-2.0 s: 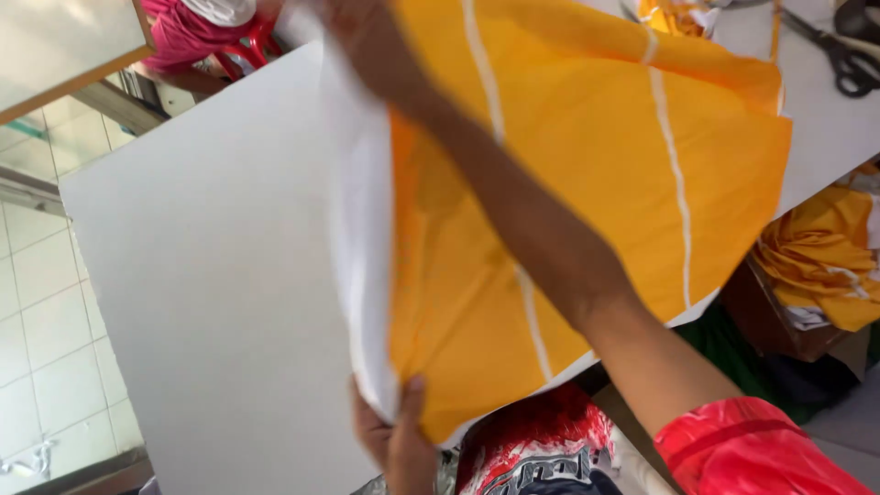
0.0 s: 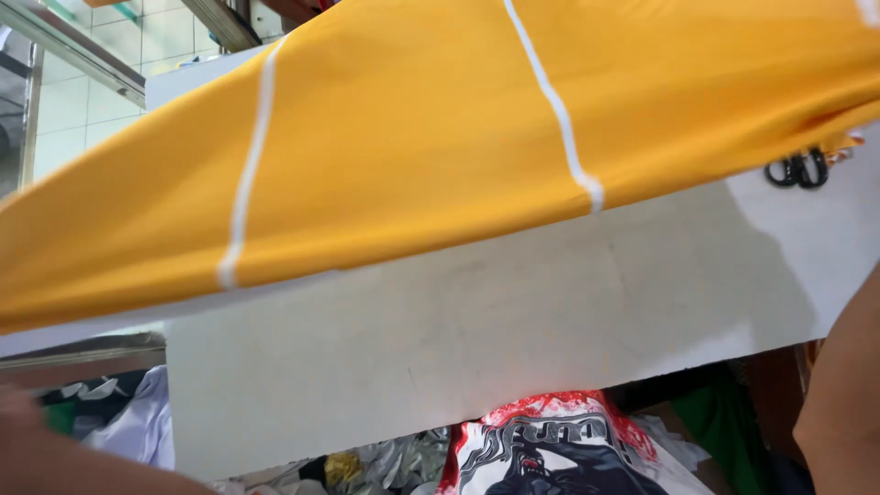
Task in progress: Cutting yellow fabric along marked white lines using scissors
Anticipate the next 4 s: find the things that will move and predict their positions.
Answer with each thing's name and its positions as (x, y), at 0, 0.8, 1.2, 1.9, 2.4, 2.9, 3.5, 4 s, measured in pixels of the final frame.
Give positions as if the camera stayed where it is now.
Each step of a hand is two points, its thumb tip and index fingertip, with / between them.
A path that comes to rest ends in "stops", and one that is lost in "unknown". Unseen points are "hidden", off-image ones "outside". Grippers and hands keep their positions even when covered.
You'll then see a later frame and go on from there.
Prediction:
yellow fabric sheet with white lines and border: (426, 124) (459, 152) (486, 179) (491, 200) (475, 222) (460, 223) (456, 224) (450, 233)
left hand: outside/(0, 292) (216, 334)/(194, 338) (235, 382)/(217, 380) (217, 342)/(195, 341) (274, 151)/(231, 150) (266, 140)/(219, 127) outside (527, 490)/(533, 475)

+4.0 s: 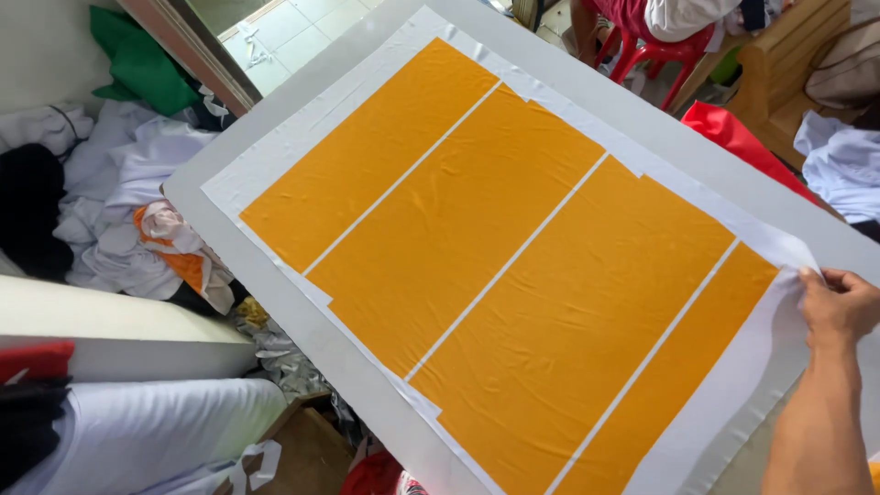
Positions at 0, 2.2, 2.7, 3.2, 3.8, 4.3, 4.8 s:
yellow fabric sheet with white lines and border: (488, 268) (535, 346) stops
left hand: (314, 468)/(330, 468) (276, 310)/(263, 280) (262, 272)/(247, 277) (281, 271)/(265, 278) stops
right hand: (804, 267)/(818, 272) outside outside outside outside outside outside

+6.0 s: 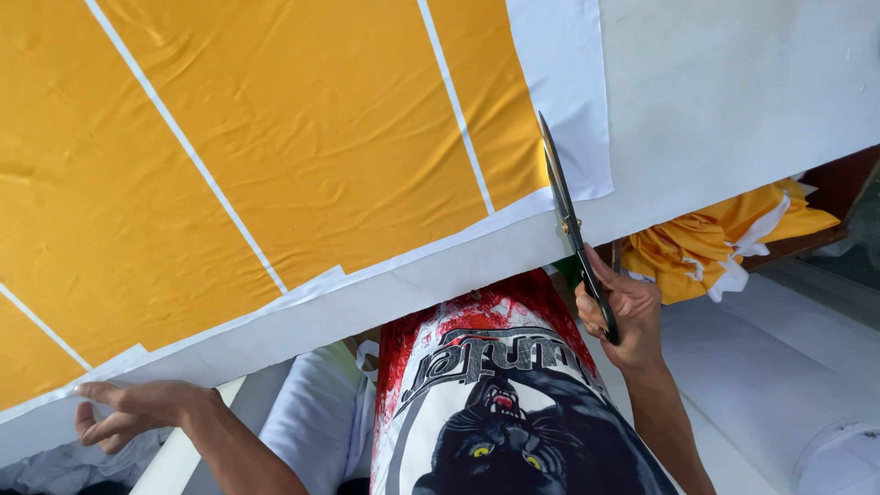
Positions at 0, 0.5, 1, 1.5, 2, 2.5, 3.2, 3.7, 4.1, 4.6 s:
large black tailor's shears: (572, 227) (566, 208) (562, 186) (560, 167) (553, 148) (547, 123) (544, 90) (538, 55) (532, 41) (528, 12)
right hand: (595, 290)/(588, 249) (581, 276)/(583, 232) (572, 264)/(581, 213) (565, 250)/(579, 194) (559, 232)/(572, 174) (551, 211)/(565, 152) (555, 188)/(566, 120) (547, 147)/(557, 89) (539, 135)/(551, 76) (531, 106)/(546, 47)

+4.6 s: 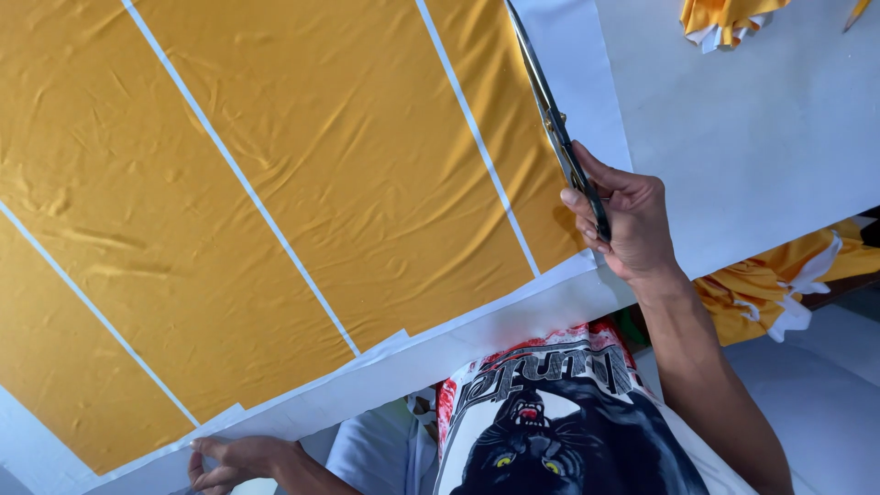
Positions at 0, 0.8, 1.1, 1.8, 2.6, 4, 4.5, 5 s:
large black tailor's shears: (555, 121) (544, 79) (542, 67) (529, 40) (521, 24) outside outside outside
right hand: (564, 197)/(573, 144) (553, 153)/(559, 102) (557, 141)/(559, 89) (542, 115)/(543, 58) (528, 93)/(529, 41) (500, 25)/outside outside outside

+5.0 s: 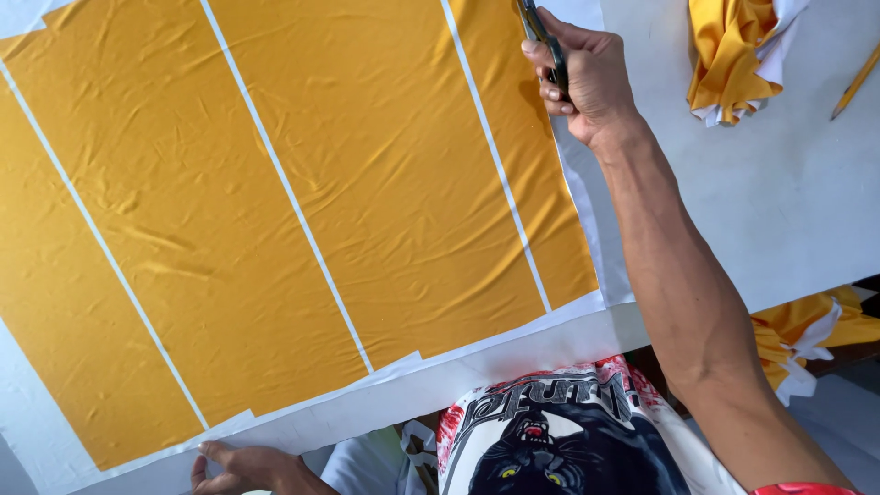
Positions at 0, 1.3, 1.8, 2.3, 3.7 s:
large black tailor's shears: (543, 41) (555, 15) (546, 7) outside outside
right hand: (524, 49)/(527, 11) (527, 2)/(561, 13) outside outside outside

